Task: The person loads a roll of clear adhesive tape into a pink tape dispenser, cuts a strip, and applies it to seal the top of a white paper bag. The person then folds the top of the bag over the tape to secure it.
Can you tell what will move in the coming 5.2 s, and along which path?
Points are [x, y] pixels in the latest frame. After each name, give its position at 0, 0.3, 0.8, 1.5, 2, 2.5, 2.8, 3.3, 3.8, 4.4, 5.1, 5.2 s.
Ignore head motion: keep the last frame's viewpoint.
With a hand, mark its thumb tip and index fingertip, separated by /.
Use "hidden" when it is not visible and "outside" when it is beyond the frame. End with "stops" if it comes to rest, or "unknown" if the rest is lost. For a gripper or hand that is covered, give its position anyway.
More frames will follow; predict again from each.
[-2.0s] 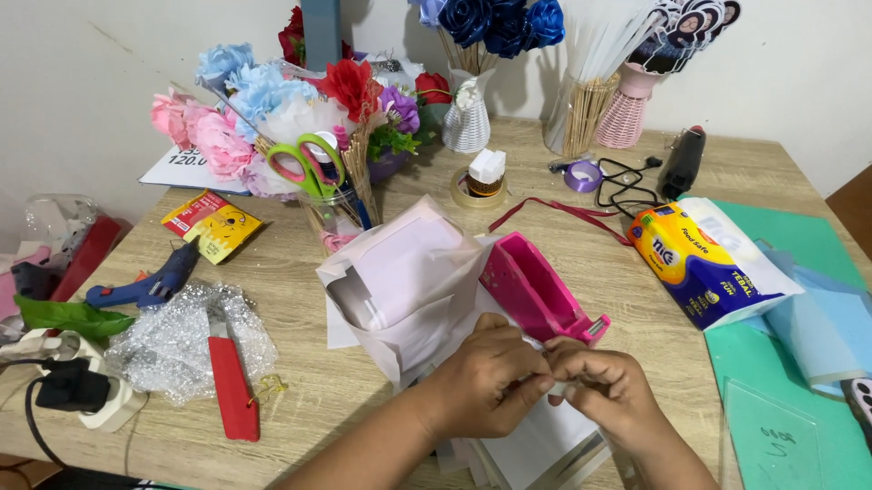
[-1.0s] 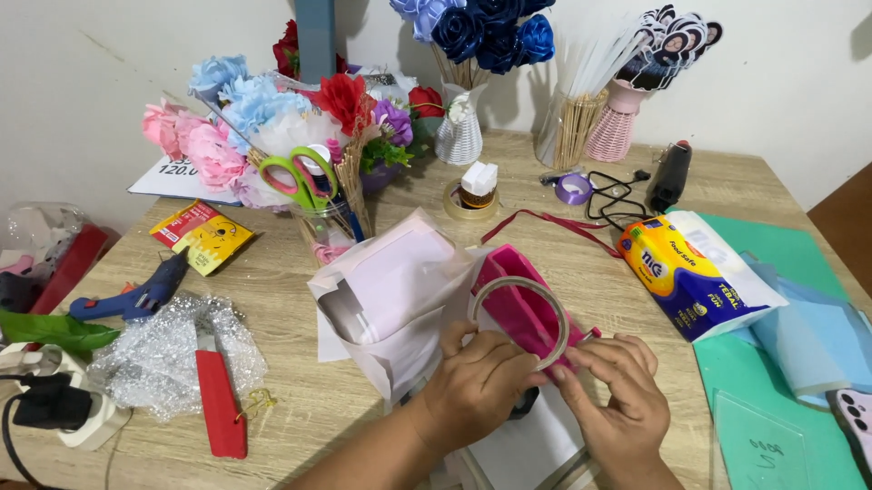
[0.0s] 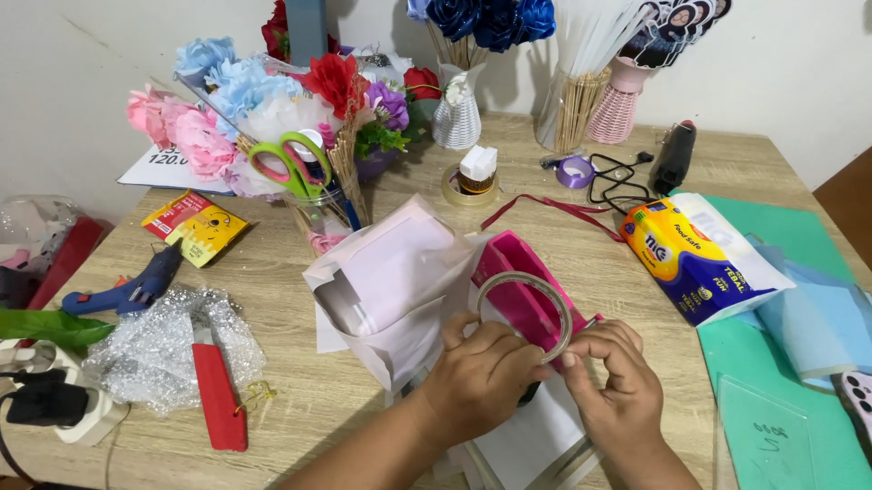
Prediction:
roll of clear adhesive tape: [523, 318] [528, 323] [536, 331] [542, 337] [551, 345] [558, 357] [556, 359] [552, 349] [554, 311] [539, 266] [557, 265] [554, 288]
left hand: [549, 364]/[531, 367] [542, 363]/[530, 365] [539, 367]/[532, 360] [534, 363]/[531, 360] [530, 362]/[531, 357] [516, 353]/[522, 352] [503, 341]/[513, 344] [500, 344]/[515, 337] [514, 339]/[532, 339] [519, 291]/[539, 290] [559, 308]/[558, 298] [557, 335]/[556, 327]
right hand: [565, 356]/[567, 356] [570, 361]/[568, 363] [584, 370]/[583, 375] [594, 370]/[596, 375] [626, 380]/[622, 383] [676, 381]/[667, 387] [686, 386]/[683, 389] [718, 366]/[712, 368] [715, 356]/[711, 361] [649, 331]/[656, 335] [631, 333]/[634, 337] [642, 348]/[644, 350]

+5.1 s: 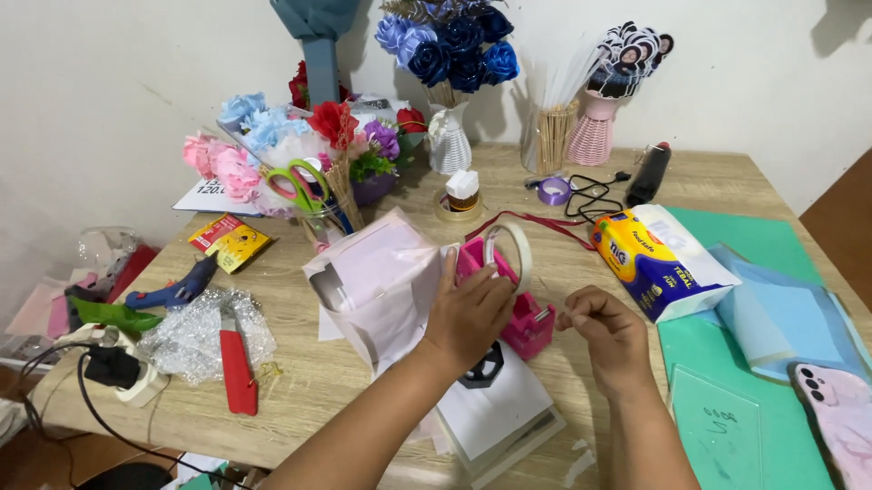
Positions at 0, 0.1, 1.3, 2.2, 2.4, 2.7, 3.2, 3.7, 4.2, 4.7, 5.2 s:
roll of clear adhesive tape: [508, 259] [501, 275] [411, 352] [461, 382] [454, 384] [457, 386] [459, 385] [465, 385] [485, 387] [497, 396] [488, 399]
black plastic dispenser hub: [478, 363] [478, 363] [480, 362] [483, 387] [479, 397] [483, 409] [481, 394] [485, 394] [508, 398] [516, 408] [498, 408]
left hand: [511, 294]/[510, 286] [505, 313]/[503, 306] [407, 392]/[406, 393] [420, 418]/[441, 419] [416, 421]/[434, 414] [418, 419]/[436, 412] [423, 426]/[445, 409] [432, 427]/[458, 402] [439, 419]/[469, 390] [446, 410]/[480, 387] [447, 402]/[475, 377]
right hand: [575, 316]/[577, 319] [577, 325]/[579, 327] [465, 399]/[475, 334] [460, 439]/[492, 343] [465, 444]/[499, 384] [461, 461]/[491, 364] [460, 448]/[484, 346] [467, 449]/[483, 358] [500, 406]/[522, 366] [500, 415]/[515, 345] [521, 399]/[498, 349]

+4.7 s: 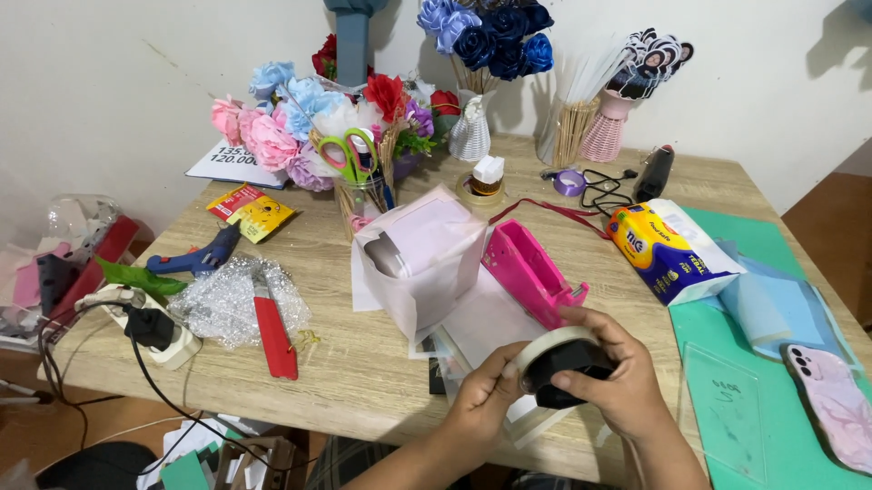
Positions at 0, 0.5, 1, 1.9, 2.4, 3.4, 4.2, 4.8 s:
roll of clear adhesive tape: [556, 358] [548, 360] [549, 367] [532, 359] [532, 358] [533, 341] stops
black plastic dispenser hub: [565, 372] [555, 369] [555, 377] [535, 361] [536, 358] [543, 343] [541, 338] [545, 344]
left hand: [516, 367]/[542, 349] [508, 363]/[530, 342] [516, 377]/[537, 345] [523, 391]/[506, 331] [521, 386]/[509, 329] [535, 383]/[530, 346] [535, 372]/[527, 337] [540, 385]/[534, 348]
right hand: [554, 376]/[565, 314] [592, 356]/[550, 317] [578, 326]/[566, 329] [572, 394]/[553, 333] [562, 396]/[582, 307] [561, 382]/[568, 368] [552, 379]/[558, 367] [553, 383]/[562, 376]

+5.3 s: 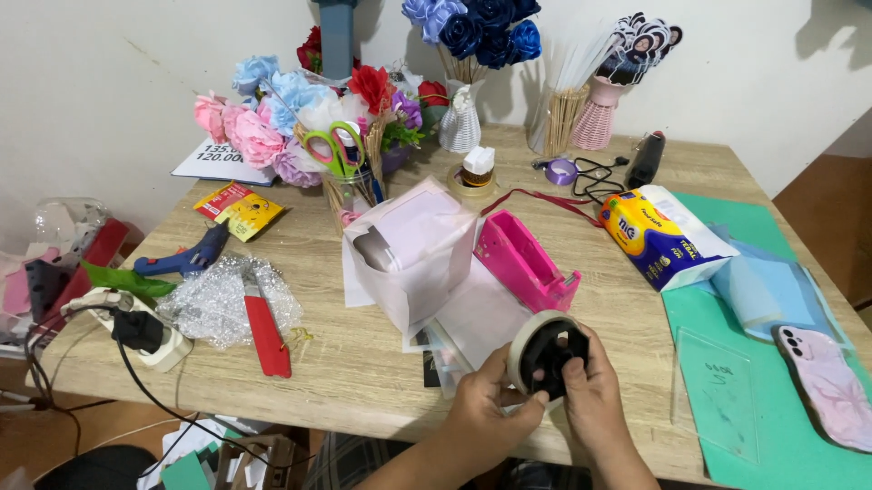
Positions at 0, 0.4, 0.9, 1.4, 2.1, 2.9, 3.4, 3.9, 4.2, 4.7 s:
roll of clear adhesive tape: [545, 353] [549, 358] [560, 248] [538, 230] [527, 241] [520, 237] [521, 237] [524, 235] [522, 235] [527, 241]
black plastic dispenser hub: [553, 357] [557, 363] [550, 246] [530, 230] [521, 242] [513, 236] [515, 236] [518, 233] [516, 234] [521, 241]
left hand: [543, 395]/[543, 357] [547, 400]/[545, 343] [548, 282]/[554, 253] [509, 275]/[522, 242] [511, 280]/[513, 240] [515, 284]/[525, 254] [519, 287]/[527, 257] [517, 287]/[528, 262] [516, 284]/[526, 266] [514, 283]/[532, 270]
right hand: [575, 359]/[567, 322] [576, 350]/[562, 336] [553, 293]/[569, 265] [548, 266]/[553, 240] [540, 278]/[546, 248] [549, 245]/[541, 244] [550, 246]/[543, 244] [550, 246]/[548, 248] [544, 246]/[539, 246] [577, 272]/[559, 262]

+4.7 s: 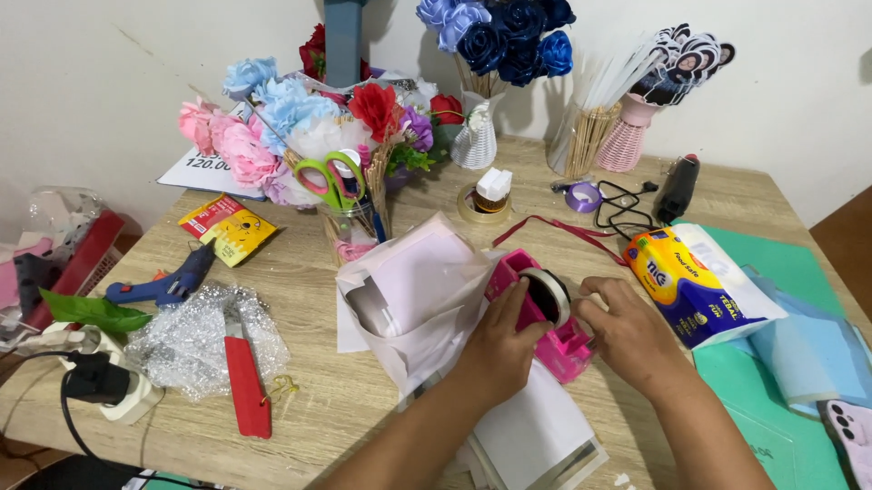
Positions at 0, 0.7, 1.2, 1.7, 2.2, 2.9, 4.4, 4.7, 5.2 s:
roll of clear adhesive tape: [548, 295] [562, 315] stops
white paper bag: [413, 298] [413, 298] [413, 298] [413, 298] [413, 298] [413, 298] [416, 296] [424, 289] [427, 285]
left hand: [529, 336]/[550, 322] [547, 352]/[553, 329] [544, 353]/[552, 328] [572, 384]/[598, 354] [576, 386]/[595, 359] [575, 388]/[595, 359] [443, 353]/[417, 270] [448, 327]/[421, 250] [441, 316]/[423, 263]
right hand: [601, 324]/[582, 313] [635, 360]/[614, 354] [637, 372]/[618, 367] [620, 381]/[611, 373] [618, 356]/[597, 370] [597, 361]/[591, 364] [485, 337]/[481, 334] [481, 309]/[476, 316] [469, 296]/[475, 298]

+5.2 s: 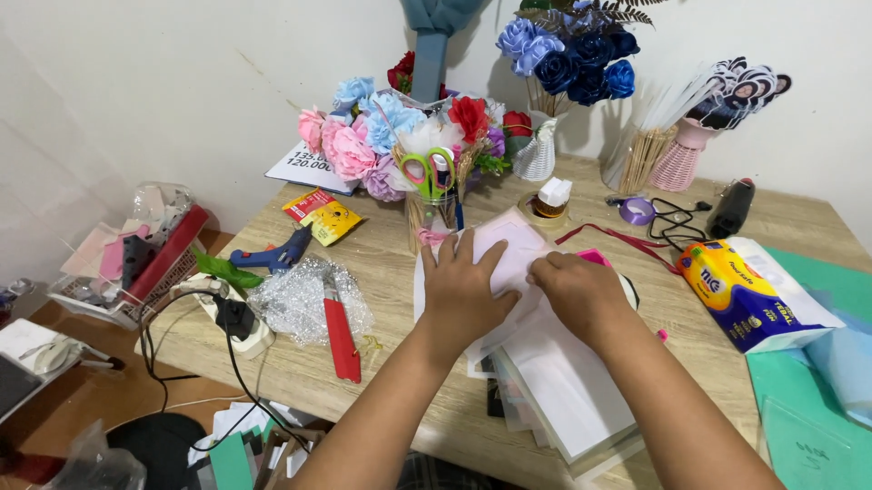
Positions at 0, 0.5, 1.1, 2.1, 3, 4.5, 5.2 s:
left hand: [515, 290]/[502, 246] [508, 292]/[503, 251] [522, 296]/[506, 240] [638, 374]/[602, 279] [642, 368]/[610, 274] [546, 257]/[546, 242] [546, 266]/[544, 263]
right hand: [538, 278]/[542, 281] [536, 277]/[556, 272] [671, 288]/[673, 304] [654, 333]/[653, 347] [656, 353]/[648, 363] [564, 234]/[580, 217] [558, 256]/[575, 242]

